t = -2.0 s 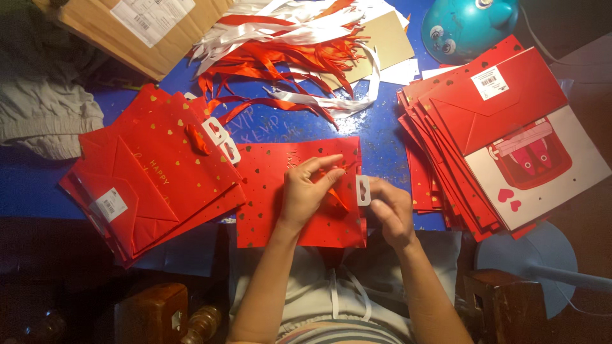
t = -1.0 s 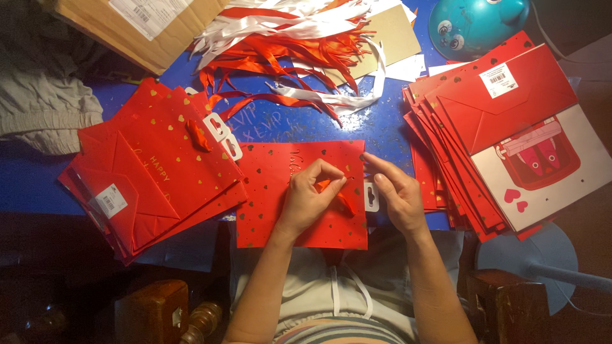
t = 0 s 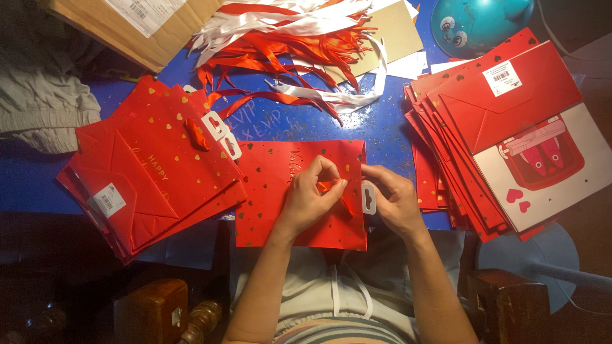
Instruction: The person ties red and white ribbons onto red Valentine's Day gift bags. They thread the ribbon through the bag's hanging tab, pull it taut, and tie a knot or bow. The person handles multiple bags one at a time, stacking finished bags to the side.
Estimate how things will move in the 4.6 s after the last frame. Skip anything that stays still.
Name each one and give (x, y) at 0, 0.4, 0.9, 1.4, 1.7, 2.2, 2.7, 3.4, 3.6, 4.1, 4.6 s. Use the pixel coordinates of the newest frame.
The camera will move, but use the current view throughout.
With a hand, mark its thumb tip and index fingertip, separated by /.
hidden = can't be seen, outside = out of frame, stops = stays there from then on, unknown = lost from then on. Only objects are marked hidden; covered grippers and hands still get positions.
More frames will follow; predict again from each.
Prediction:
left hand: (343, 182)/(334, 176) (344, 178)/(335, 171) (350, 178)/(343, 171) (351, 180)/(344, 177) (345, 177)/(339, 176) (341, 178)/(344, 168) (338, 181)/(324, 189) (338, 180)/(325, 188) (341, 182)/(327, 189) (351, 184)/(337, 184) (350, 183)/(345, 178)
right hand: (364, 185)/(358, 167) (361, 187)/(356, 169) (359, 189)/(358, 174) (358, 188)/(356, 175) (357, 191)/(353, 177) (360, 186)/(355, 174) (360, 186)/(355, 175) (359, 185)/(355, 175) (359, 186)/(355, 175) (357, 186)/(359, 178) (394, 165)/(391, 164)

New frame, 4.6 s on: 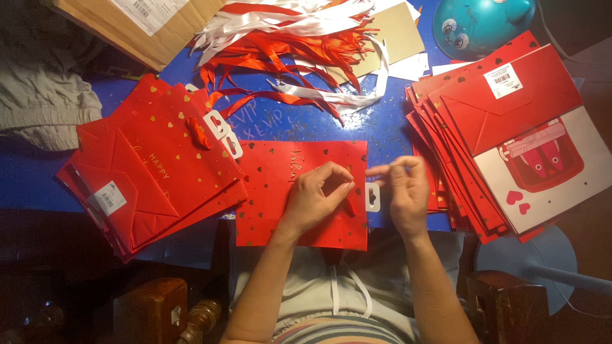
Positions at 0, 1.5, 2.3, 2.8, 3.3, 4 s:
red satin ribbon: (348, 196) (347, 198) (344, 181) (345, 178) (340, 181) (341, 187)
left hand: (351, 184)/(346, 179) (347, 181)/(348, 176) (372, 195)/(346, 168) (370, 196)/(349, 167) (366, 194)/(348, 169) (366, 193)/(348, 171)
right hand: (395, 166)/(391, 165) (371, 185)/(366, 176) (376, 186)/(370, 179) (387, 170)/(383, 166) (358, 183)/(361, 168) (357, 185)/(358, 171)

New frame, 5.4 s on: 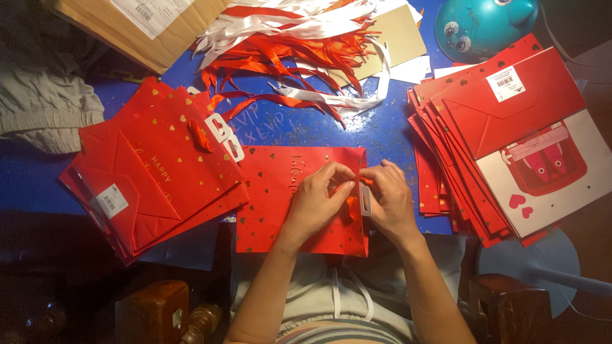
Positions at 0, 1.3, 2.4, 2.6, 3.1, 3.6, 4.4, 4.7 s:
red gift bag with gold hearts: (301, 200) (302, 200) (302, 201) (302, 201) (302, 200) (306, 199) (325, 202) (334, 208)
red satin ribbon: (351, 202) (368, 191) (380, 189) (383, 189) (405, 188) (418, 188) (393, 190) (385, 191)
left hand: (351, 184)/(349, 177) (353, 188)/(350, 178) (354, 189)/(351, 181) (355, 190)/(351, 180) (357, 192)/(353, 181) (371, 214)/(357, 178) (363, 246)/(376, 212) (361, 246)/(370, 210)
right hand: (358, 186)/(362, 175) (363, 181)/(368, 174) (359, 184)/(366, 177) (364, 181)/(369, 175) (386, 172)/(386, 169) (396, 172)/(398, 168) (366, 223)/(362, 203) (412, 195)/(385, 191)

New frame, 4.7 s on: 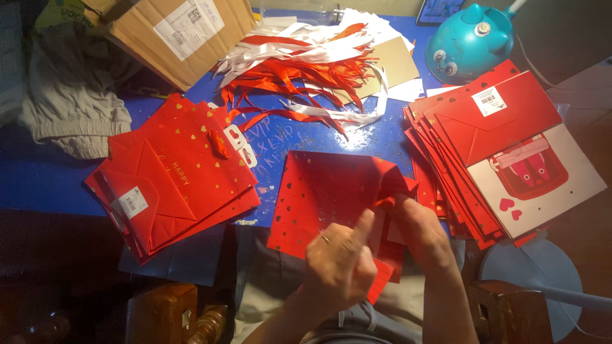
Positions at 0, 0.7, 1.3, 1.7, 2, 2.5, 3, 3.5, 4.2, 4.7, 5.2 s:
red gift bag with gold hearts: (337, 215) (330, 192) (323, 186) (310, 190) (310, 190) (309, 190) (307, 188) (306, 190) stops
red satin ribbon: hidden hidden (313, 115) (311, 117) (329, 128) (521, 221) (348, 222) (350, 225) (351, 219) (329, 199) (338, 199)
left hand: (364, 248)/(371, 210) (387, 324)/(387, 328) (385, 218)/(374, 177) (372, 217)/(356, 192) (372, 213)/(363, 182) (358, 209)/(354, 196) (339, 203)/(341, 189) (342, 215)/(344, 205) (345, 215)/(341, 211) (328, 195)/(328, 190) (347, 213)/(334, 213)
right hand: (411, 205)/(385, 203) (402, 232)/(387, 214) (407, 179)/(398, 170) (346, 152)/(347, 140) (391, 162)/(389, 153) (579, 279)/outside (356, 207)/(355, 201) (353, 212)/(358, 212) (356, 217)/(354, 206) stops

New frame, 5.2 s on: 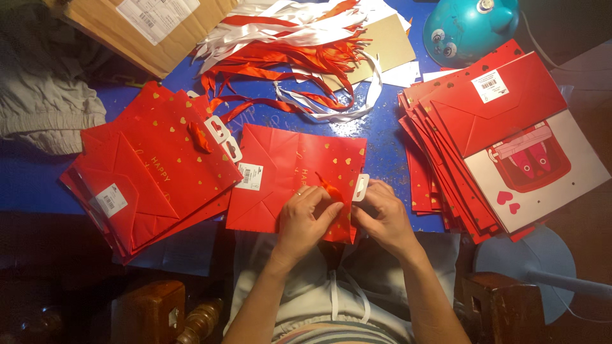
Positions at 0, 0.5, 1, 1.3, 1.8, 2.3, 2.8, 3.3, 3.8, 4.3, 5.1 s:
red satin ribbon: (331, 190) (323, 186) (320, 178) (315, 177) (314, 172) (302, 171) (295, 171) (290, 169) (282, 173) (278, 177) (275, 197)
left hand: (340, 204)/(327, 204) (343, 206)/(329, 199) (342, 205)/(326, 201) (327, 193)/(326, 190) (332, 195)/(328, 189) (329, 194)/(326, 193) (339, 201)/(330, 201) (340, 203)/(324, 201) (337, 200)/(331, 195) (330, 199)/(329, 197) (179, 165)/(196, 149)
right hand: (354, 208)/(350, 196) (353, 209)/(350, 196) (353, 209)/(349, 197) (353, 209)/(350, 200) (352, 209)/(349, 200) (352, 209)/(346, 196) (353, 209)/(347, 198) (352, 208)/(347, 196) (351, 207)/(348, 195) (359, 202)/(358, 184) (359, 198)/(361, 173)

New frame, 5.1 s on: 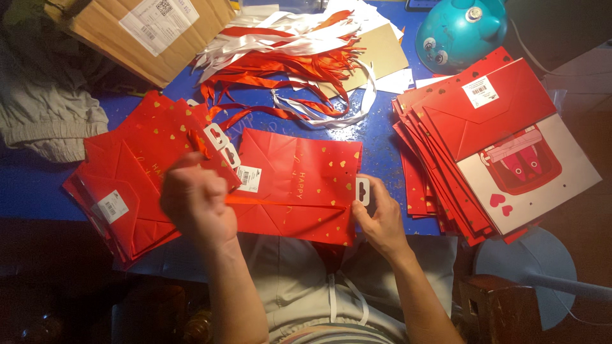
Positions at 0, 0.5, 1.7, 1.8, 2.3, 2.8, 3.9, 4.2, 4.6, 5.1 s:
red satin ribbon: (273, 202) (338, 204) (328, 215) (327, 216) (332, 221) (332, 220) stops
left hand: (178, 171)/(195, 155) (342, 174)/(340, 171) (342, 178)/(336, 179) (342, 180)/(338, 180) (344, 188)/(346, 195) (344, 187)/(344, 192) stops
right hand: (356, 202)/(358, 178) (359, 200)/(363, 166) (350, 183)/(354, 174) (353, 180)/(354, 175) (374, 172)/(371, 166) (356, 182)/(354, 179) (368, 177)/(374, 158) (379, 177)/(384, 159) (356, 184)/(354, 170) (353, 186)/(355, 175)

